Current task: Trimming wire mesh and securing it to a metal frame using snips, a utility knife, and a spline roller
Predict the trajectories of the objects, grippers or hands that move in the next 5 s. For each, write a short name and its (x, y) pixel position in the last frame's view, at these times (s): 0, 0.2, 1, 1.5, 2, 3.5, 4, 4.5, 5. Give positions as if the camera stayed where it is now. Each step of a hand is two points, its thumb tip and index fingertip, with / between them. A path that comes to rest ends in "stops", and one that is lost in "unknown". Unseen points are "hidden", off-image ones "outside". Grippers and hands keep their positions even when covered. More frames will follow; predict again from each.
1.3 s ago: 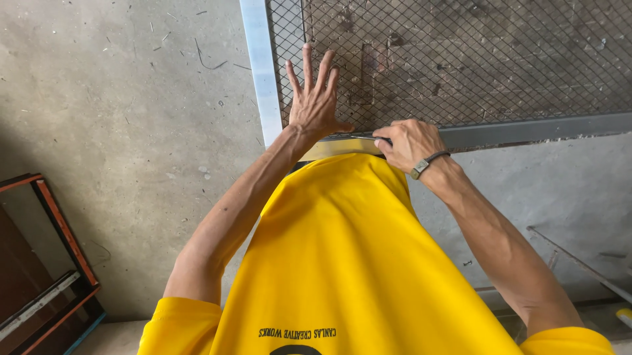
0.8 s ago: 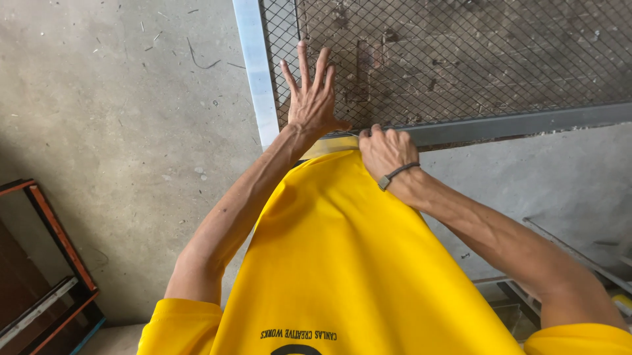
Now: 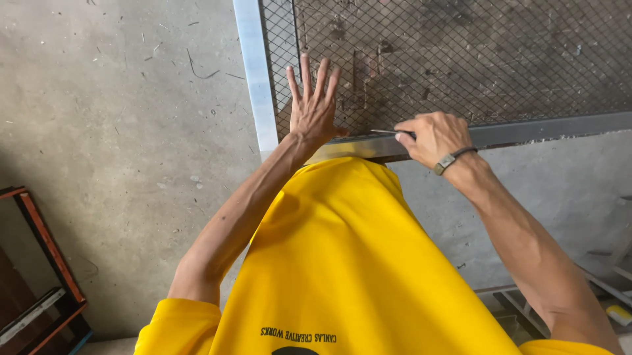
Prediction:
black-handled flathead screwdriver: (405, 133) (391, 142) (386, 141) (380, 140) (387, 138) (437, 19) (409, 47) outside outside
left hand: (350, 137)/(340, 67) (358, 136)/(364, 74) (356, 134)/(363, 74) (358, 135)/(362, 73) (356, 134)/(363, 72) (374, 98)/(377, 60) (374, 93)/(382, 49) outside outside
right hand: (399, 134)/(397, 126) (388, 143)/(386, 135) (386, 140)/(385, 134) (383, 141)/(383, 137) (380, 139)/(380, 132) (449, 32)/(458, 7) (415, 48)/(427, 25) outside outside

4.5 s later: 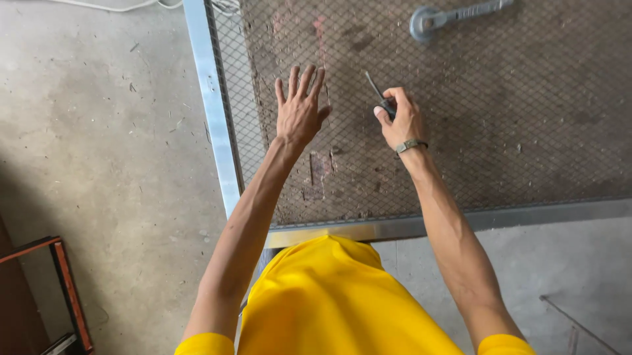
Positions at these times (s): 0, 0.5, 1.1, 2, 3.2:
black-handled flathead screwdriver: (383, 101) (365, 100) stops
gray spline roller: (460, 15) (460, 15) (470, 15) (247, 238) (402, 101)
left hand: (328, 113)/(322, 74) (272, 84)/(253, 55) (241, 79)/(213, 78) (237, 85)/(228, 72) (254, 207)/(278, 194)
right hand: (379, 109)/(387, 96) (423, 51)/(417, 24) (471, 34)/(476, 12) (248, 253)/(261, 236) (391, 118)/(404, 111)

